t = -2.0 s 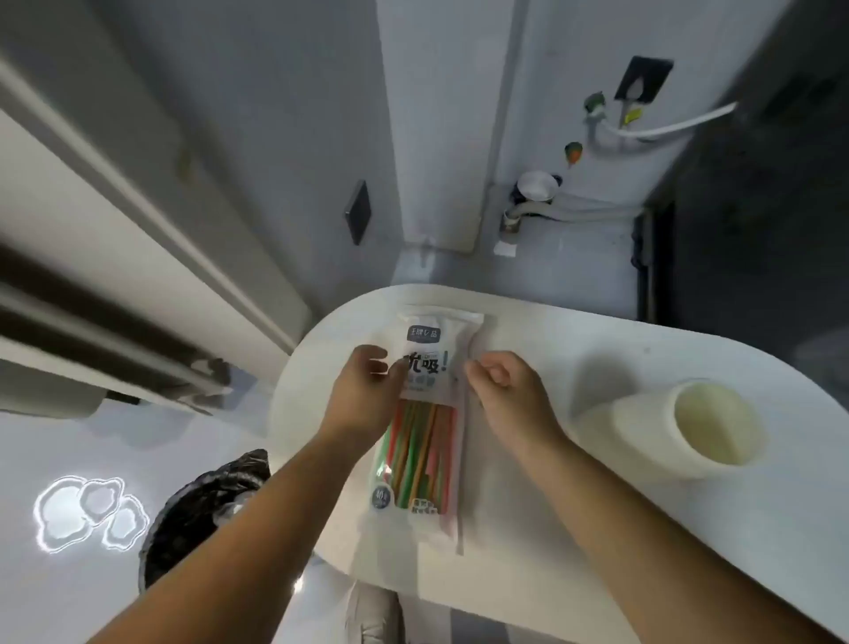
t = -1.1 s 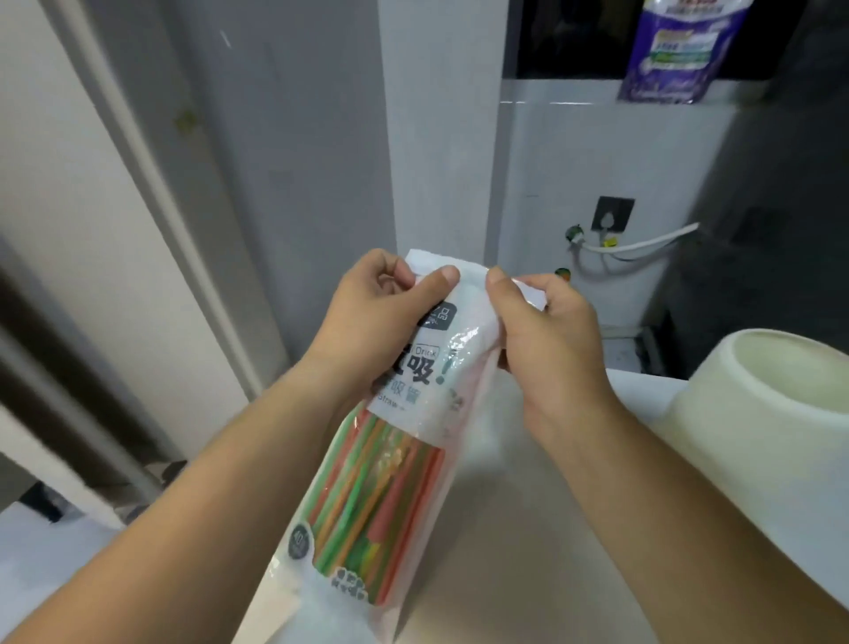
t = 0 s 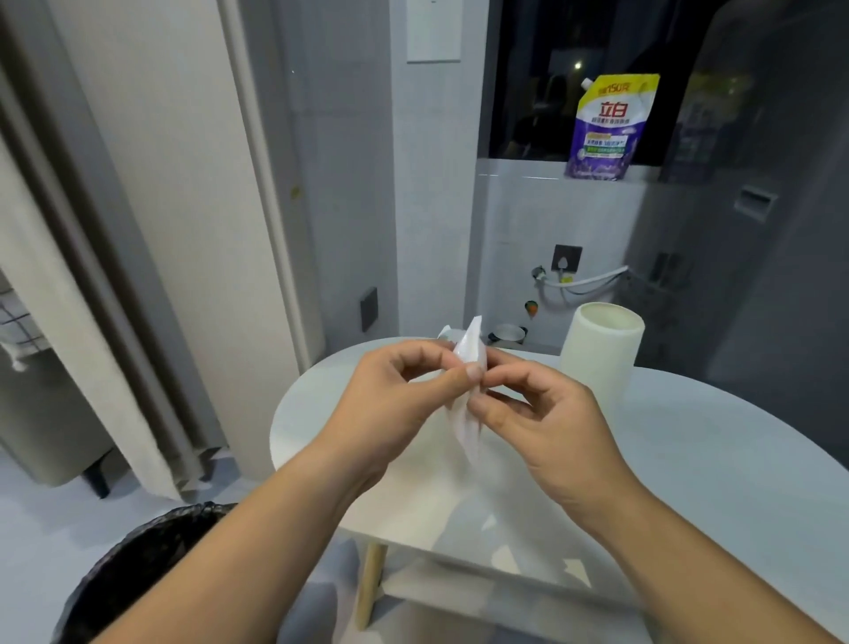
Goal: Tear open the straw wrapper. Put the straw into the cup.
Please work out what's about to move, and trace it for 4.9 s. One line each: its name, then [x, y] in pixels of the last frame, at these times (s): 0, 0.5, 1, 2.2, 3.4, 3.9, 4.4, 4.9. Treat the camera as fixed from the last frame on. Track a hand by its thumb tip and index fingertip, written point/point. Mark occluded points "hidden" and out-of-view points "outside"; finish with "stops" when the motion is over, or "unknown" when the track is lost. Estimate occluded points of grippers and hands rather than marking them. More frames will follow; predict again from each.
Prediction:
plastic straw package: [464, 392] [465, 393] [462, 392] [462, 395] [417, 367] [450, 300] [418, 351] [413, 362]
left hand: [482, 369]/[473, 387] [464, 368]/[466, 388] [473, 378]/[462, 388] [460, 381]/[464, 409] [411, 325]/[475, 339] [520, 337]/[504, 316] [473, 351]/[482, 346] [467, 357]/[474, 346]
right hand: [474, 402]/[473, 388] [470, 397]/[468, 390] [473, 398]/[461, 390] [465, 392]/[466, 406] [522, 379]/[505, 359] [565, 399]/[508, 384] [571, 365]/[542, 383] [566, 360]/[557, 385]

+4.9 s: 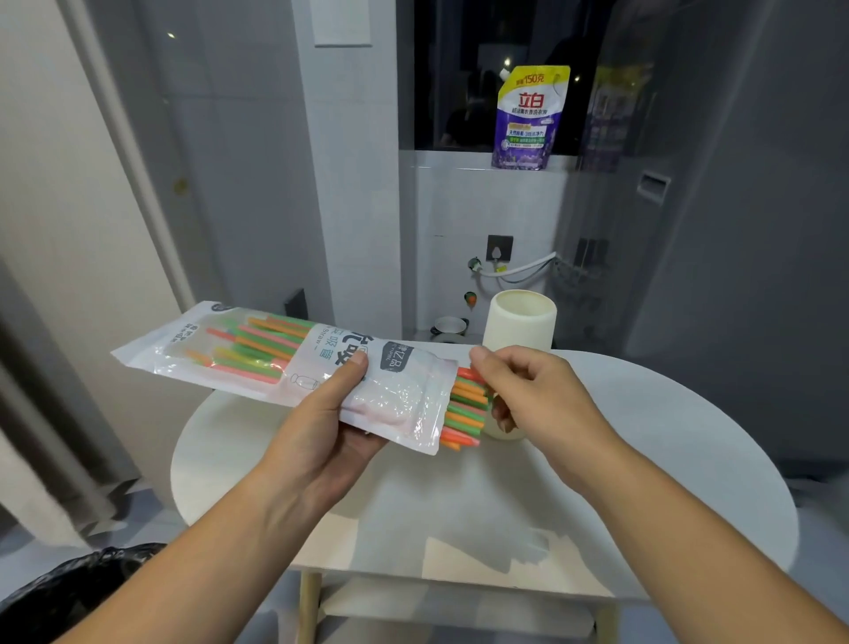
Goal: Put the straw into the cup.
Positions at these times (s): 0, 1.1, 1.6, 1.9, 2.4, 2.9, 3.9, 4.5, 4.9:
bunch of straws (purple, blue, red, green): hidden [480, 365] [491, 354] [520, 346] [567, 291] [611, 245] [735, 174] [775, 164] [764, 181]
single green straw: hidden hidden hidden hidden hidden hidden [496, 290] [519, 282] [362, 428]
left hand: [373, 357]/[383, 345] [365, 347]/[368, 334] [368, 343]/[376, 330] [369, 345]/[374, 333] [365, 331]/[369, 321] [350, 329]/[351, 319] [375, 337]/[373, 326] [383, 340]/[381, 328] [389, 342]/[386, 330]
right hand: [475, 352]/[469, 378] [521, 355]/[519, 358] [508, 325]/[484, 337] [527, 314]/[515, 331] [588, 265]/[577, 278] [645, 206]/[636, 221] [789, 113]/[779, 126] outside [836, 116]/[833, 129]

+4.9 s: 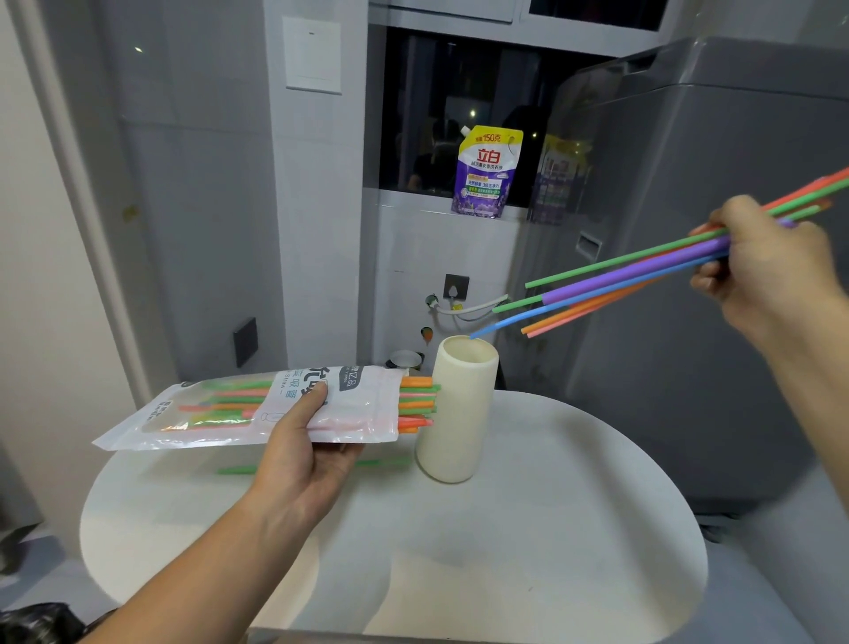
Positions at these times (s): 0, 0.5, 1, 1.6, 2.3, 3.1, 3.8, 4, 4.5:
plastic straw package: [260, 408] [245, 410] [242, 409] [248, 410] [251, 412] [255, 412] [233, 413] [202, 416] [80, 435]
bunch of straws (purple, blue, red, green): [666, 260] [622, 236] [552, 246] [533, 254] [530, 257] [529, 254] [479, 336] [463, 340] [463, 340]
left hand: [336, 384]/[334, 371] [321, 384]/[321, 374] [319, 384]/[319, 373] [322, 386]/[325, 376] [325, 390]/[328, 377] [328, 391]/[329, 376] [310, 393]/[310, 379] [281, 394]/[285, 382] [174, 401]/[184, 386]
right hand: [716, 215]/[713, 226] [648, 177]/[652, 189] [565, 195]/[576, 207] [530, 213]/[540, 227] [533, 216]/[540, 231] [530, 213]/[539, 228] [454, 305]/[479, 324] [462, 273]/[504, 267] [326, 475]/[335, 473]

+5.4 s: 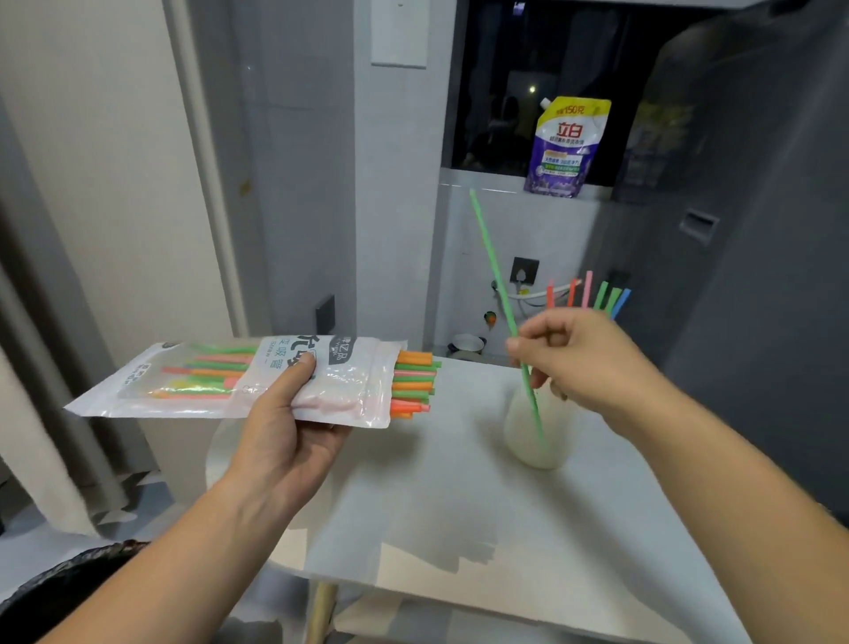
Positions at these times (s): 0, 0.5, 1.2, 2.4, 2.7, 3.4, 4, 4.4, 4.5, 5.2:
plastic straw package: [247, 380] [349, 387] [368, 373] [337, 379] [347, 383] [331, 376] [325, 374] stops
single green straw: [511, 323] [669, 227] hidden hidden hidden hidden hidden hidden hidden hidden
bunch of straws (orange, green, pink): hidden hidden hidden [525, 370] [534, 379] [620, 311] [737, 271] [739, 245] [732, 242] [592, 319]
left hand: [323, 356]/[324, 342] [419, 373]/[422, 359] [442, 366]/[447, 352] [412, 360]/[413, 347] [420, 367]/[421, 353] [396, 347]/[393, 338] stops
right hand: [505, 343]/[511, 353] [633, 266]/[634, 278] [561, 356]/[546, 403] [600, 364]/[571, 388] [566, 346]/[554, 377] [653, 263]/[627, 291] [783, 219]/[773, 240] [773, 179]/[764, 205] [758, 181]/[753, 207] [594, 242]/[632, 255]

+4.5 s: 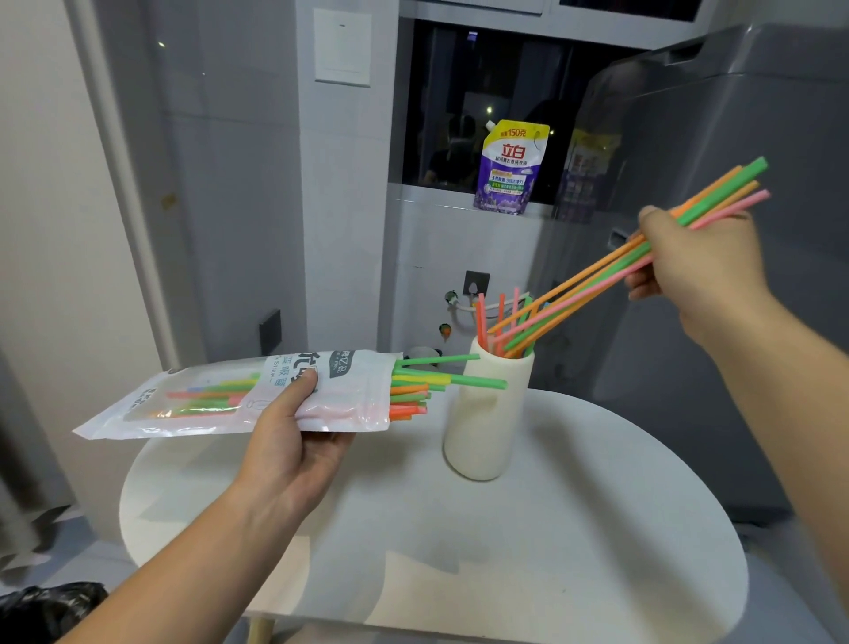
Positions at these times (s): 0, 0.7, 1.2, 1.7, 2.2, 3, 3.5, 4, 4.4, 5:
plastic straw package: [249, 394] [244, 395] [255, 393] [270, 387] [269, 389] [281, 402] [261, 402] [264, 404] [269, 407] [258, 394]
bunch of straws (orange, green, pink): [626, 263] [514, 334] [514, 334] hidden hidden hidden hidden hidden hidden hidden
bunch of green and yellow straws: hidden hidden [431, 387] [451, 420] [451, 414] [458, 388] [545, 327] [619, 259] [554, 289] [525, 336]
left hand: [323, 370]/[325, 355] [320, 371]/[321, 357] [328, 367]/[333, 353] [355, 382]/[358, 359] [356, 384]/[360, 365] [358, 384]/[360, 365] [337, 380]/[341, 363] [341, 383]/[344, 366] [347, 387]/[348, 368] [342, 380]/[346, 362]
right hand: [649, 208]/[645, 231] [513, 260]/[552, 272] [531, 334]/[504, 383] [452, 401]/[446, 417] [456, 419]/[455, 416] [483, 367]/[475, 379] [590, 278]/[572, 303] [655, 192]/[648, 229] [551, 241]/[561, 267] [505, 333]/[502, 384]

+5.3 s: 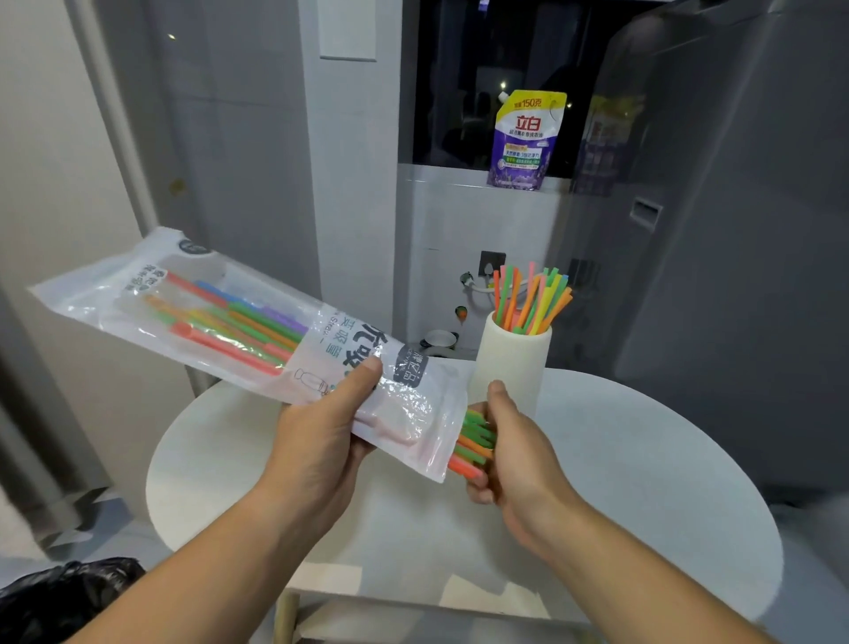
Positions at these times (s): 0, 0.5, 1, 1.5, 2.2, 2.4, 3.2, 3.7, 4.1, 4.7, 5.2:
plastic straw package: [272, 345] [279, 372] [277, 381] [276, 383] [295, 391] [294, 395] [250, 384] [253, 383] [260, 384] [264, 381] [267, 381]
bunch of straws (purple, green, orange): hidden [463, 418] [456, 399] [455, 384] [466, 390] [473, 376] [590, 308] [674, 257] [669, 221] [616, 222] [594, 233]
left hand: [376, 363]/[374, 340] [369, 372]/[368, 355] [364, 372]/[360, 354] [361, 372]/[356, 354] [376, 378]/[375, 360] [372, 375]/[371, 361] [332, 362]/[334, 351] [335, 363]/[337, 350] [341, 364]/[342, 347] stops
right hand: [489, 385]/[464, 430] [483, 385]/[471, 418] [493, 379]/[482, 403] [506, 368]/[505, 386] [498, 359]/[498, 381] [517, 341]/[515, 371] [641, 244]/[635, 272] [754, 172]/[747, 207] [700, 134]/[699, 171] [641, 146]/[643, 176] [594, 168]/[607, 196]

